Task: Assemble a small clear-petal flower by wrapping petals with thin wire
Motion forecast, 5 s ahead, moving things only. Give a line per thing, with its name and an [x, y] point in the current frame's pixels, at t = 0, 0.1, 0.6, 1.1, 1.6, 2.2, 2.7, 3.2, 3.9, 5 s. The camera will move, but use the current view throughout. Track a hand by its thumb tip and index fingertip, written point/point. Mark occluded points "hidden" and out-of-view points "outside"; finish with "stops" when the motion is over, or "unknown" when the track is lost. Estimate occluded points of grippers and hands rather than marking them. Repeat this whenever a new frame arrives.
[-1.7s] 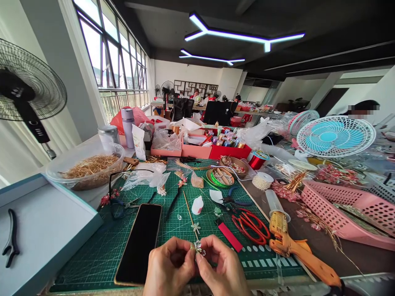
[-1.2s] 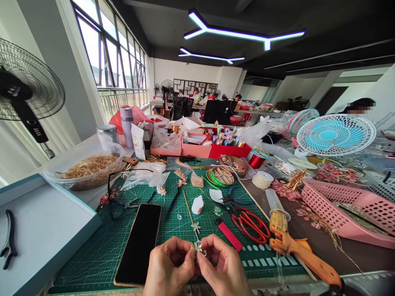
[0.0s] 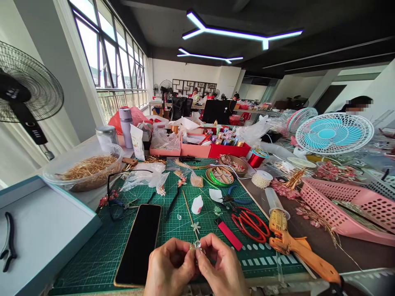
left hand: [199, 249]/[194, 255] [200, 248]/[194, 257] [200, 247]/[194, 257] [198, 243]/[195, 255] [203, 247]/[198, 257] [201, 248]/[195, 256] [194, 252]/[194, 258] [196, 242]/[196, 246] [189, 242]/[200, 236] [184, 242]/[194, 246]
right hand: [194, 246]/[197, 255] [195, 247]/[197, 255] [196, 249]/[197, 258] [197, 247]/[197, 257] [200, 248]/[200, 255] [199, 246]/[199, 256] [203, 235]/[202, 245] [203, 242]/[199, 247] [202, 242]/[201, 252] [202, 246]/[202, 256]

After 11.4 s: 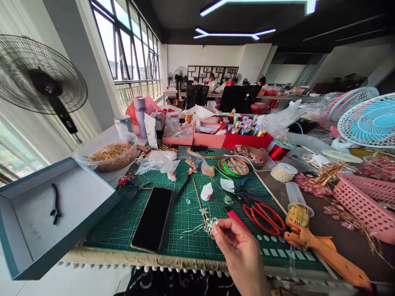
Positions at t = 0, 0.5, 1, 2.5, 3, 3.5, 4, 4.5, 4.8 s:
clear-petal flower: [210, 226] [209, 220] [208, 218] [197, 219] [200, 220] [201, 218] stops
right hand: [211, 223]/[211, 228] [213, 219]/[214, 225] [209, 217]/[210, 225] [199, 221]/[199, 228] [208, 221]/[198, 216] [201, 219]/[198, 220] [201, 219]/[201, 222] [201, 218]/[199, 223] [203, 216]/[202, 221]

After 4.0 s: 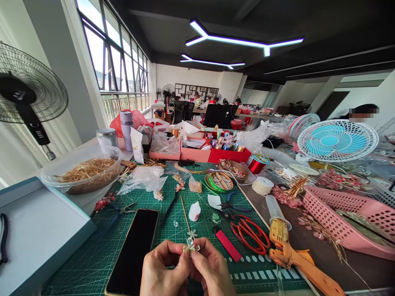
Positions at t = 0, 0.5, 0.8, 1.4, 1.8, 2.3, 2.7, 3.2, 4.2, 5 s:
clear-petal flower: [192, 246] [190, 242] [192, 243] [190, 248] [191, 249] [189, 246] [189, 247] [188, 250] [186, 252] [185, 254]
left hand: [193, 247]/[188, 257] [194, 244]/[190, 255] [195, 249]/[190, 254] [189, 248]/[181, 240] [196, 250]/[187, 252] [194, 249]/[186, 252] [195, 250]/[187, 253] [182, 254]/[185, 256] [185, 260]/[174, 256] [189, 257]/[182, 257]
right hand: [192, 249]/[191, 251] [191, 248]/[189, 253] [193, 246]/[192, 250] [192, 250]/[189, 257] [190, 253]/[186, 252] [191, 249]/[189, 251] [191, 249]/[189, 250] [192, 248]/[190, 255] [191, 251]/[190, 259] [189, 254]/[187, 264]

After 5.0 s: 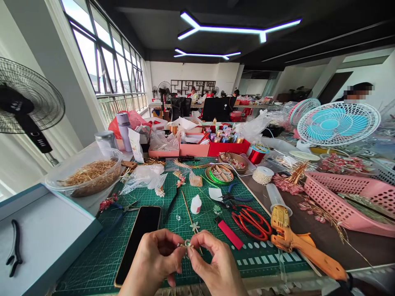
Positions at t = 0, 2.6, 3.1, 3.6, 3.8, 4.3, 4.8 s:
clear-petal flower: [186, 245] hidden [178, 254] [185, 244] stops
thin gold wire: hidden hidden hidden [196, 222] [172, 229] [167, 253] [166, 257]
right hand: [190, 245]/[189, 254] [227, 213]/[217, 213] [226, 210]/[223, 216] [217, 228]/[213, 233] [190, 257]/[188, 230] [191, 245]/[187, 245] [192, 250]/[187, 246]

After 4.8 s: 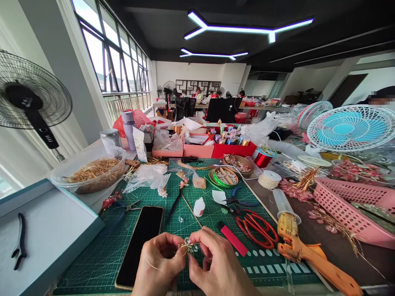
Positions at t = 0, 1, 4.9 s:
clear-petal flower: [190, 246] [188, 245] [182, 236]
thin gold wire: [168, 260] [187, 267] [186, 250]
left hand: [191, 243]/[186, 250] [191, 242]/[185, 253] [182, 233]/[178, 242]
right hand: [196, 255]/[190, 250] [188, 246]/[193, 254] unknown

